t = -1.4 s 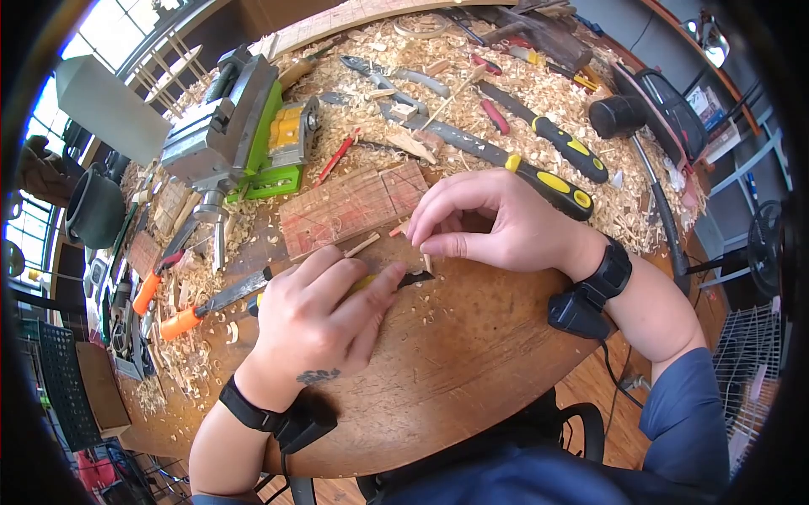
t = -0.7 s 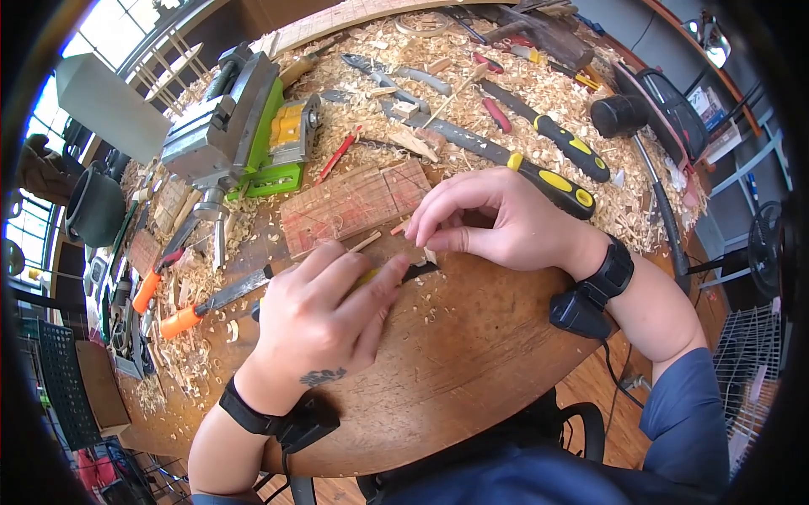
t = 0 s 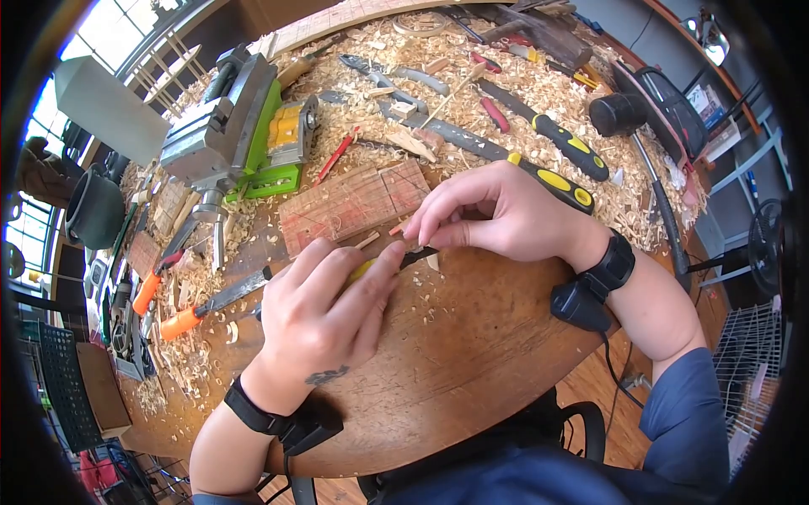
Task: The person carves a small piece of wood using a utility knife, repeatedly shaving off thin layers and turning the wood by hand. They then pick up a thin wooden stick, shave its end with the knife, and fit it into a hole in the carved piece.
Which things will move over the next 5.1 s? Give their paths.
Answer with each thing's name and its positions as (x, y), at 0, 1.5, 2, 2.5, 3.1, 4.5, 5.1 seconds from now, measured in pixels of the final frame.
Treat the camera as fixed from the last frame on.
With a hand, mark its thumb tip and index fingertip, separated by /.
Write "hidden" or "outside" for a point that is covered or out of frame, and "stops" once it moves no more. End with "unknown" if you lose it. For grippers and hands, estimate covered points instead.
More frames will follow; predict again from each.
yellow and black utility knife: (356, 273) (356, 277) (354, 280) (349, 277) (353, 285) stops
left hand: (375, 284)/(397, 244) (370, 290)/(395, 248) (368, 293)/(391, 254) (362, 294)/(388, 250) (368, 298)/(392, 260) (374, 302)/(396, 269) (377, 296)/(395, 261)

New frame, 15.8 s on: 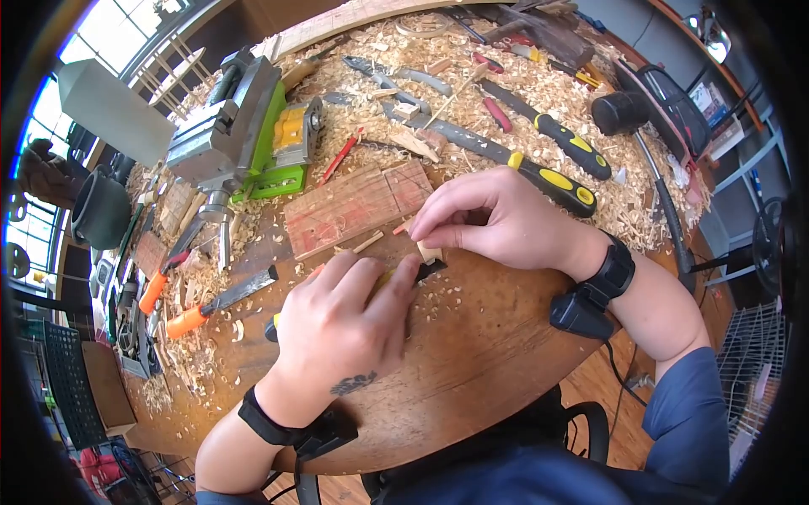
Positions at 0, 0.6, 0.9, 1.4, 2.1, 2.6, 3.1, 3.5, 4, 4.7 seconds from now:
yellow and black utility knife: (377, 283) (374, 275) (378, 276) (369, 276) (372, 275) (378, 282) (380, 280) (370, 274) (377, 275) (334, 270)
left hand: (388, 295)/(411, 257) (384, 291)/(407, 254) (388, 294)/(410, 256) (379, 289)/(402, 251) (382, 289)/(405, 253) (388, 299)/(411, 261) (386, 295)/(411, 257) (381, 289)/(403, 251) (387, 291)/(408, 250) (349, 277)/(361, 240)

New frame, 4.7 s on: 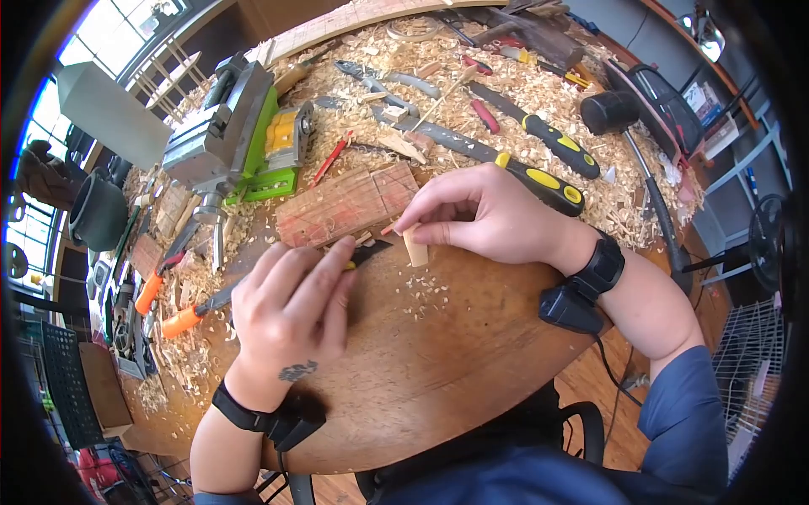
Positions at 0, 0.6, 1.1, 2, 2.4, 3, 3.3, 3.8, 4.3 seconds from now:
yellow and black utility knife: (322, 269) (295, 269) (312, 284) (304, 276) (303, 277) (306, 278) (320, 291) (324, 289) (332, 288)
small carved wood piece: (416, 247) (419, 204) (407, 265) (404, 285) (404, 290) (401, 263) (403, 270) stops
left hand: (338, 276)/(348, 239) (305, 268)/(310, 235) (328, 286)/(332, 250) (320, 278)/(320, 241) (320, 278)/(320, 241) (322, 281)/(324, 245) (338, 295)/(342, 259) (346, 298)/(355, 263) (350, 298)/(362, 263)
right hand: (414, 242)/(400, 229) (424, 196)/(411, 169) (406, 257)/(396, 242) (416, 307)/(399, 264) (421, 296)/(396, 280) (412, 252)/(399, 239) (413, 255)/(390, 251) (409, 258)/(385, 258) (408, 258)/(385, 256)

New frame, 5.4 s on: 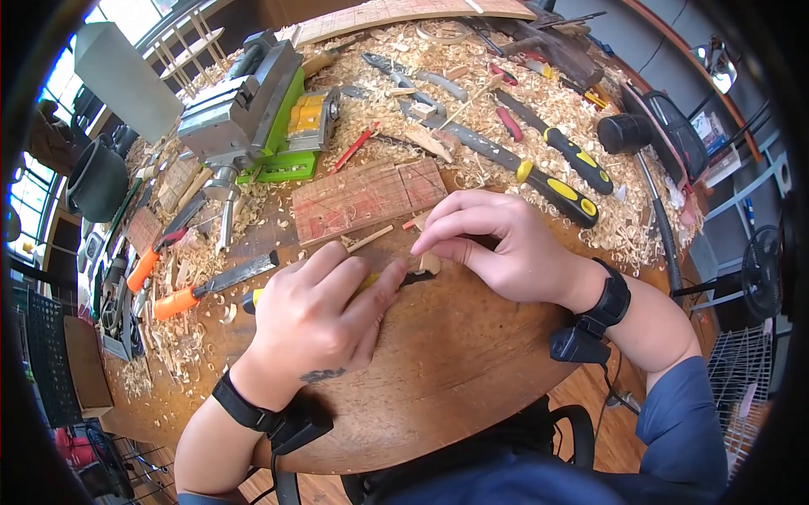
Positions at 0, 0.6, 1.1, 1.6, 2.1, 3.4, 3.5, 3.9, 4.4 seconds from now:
yellow and black utility knife: (363, 284) (354, 270) (361, 281) (354, 271) (357, 274) (358, 275) (359, 273) (363, 266) (371, 275)
left hand: (374, 296)/(404, 265) (370, 287)/(394, 243) (376, 293)/(399, 262) (368, 287)/(394, 244) (374, 289)/(400, 251) (372, 288)/(400, 248) (370, 287)/(399, 245) (374, 283)/(404, 238) (384, 288)/(410, 253)
right hand: (435, 249)/(418, 249) (431, 251)/(414, 244) (433, 246)/(417, 240) (431, 251)/(417, 241) (434, 248)/(417, 240) (433, 242)/(425, 235) stops

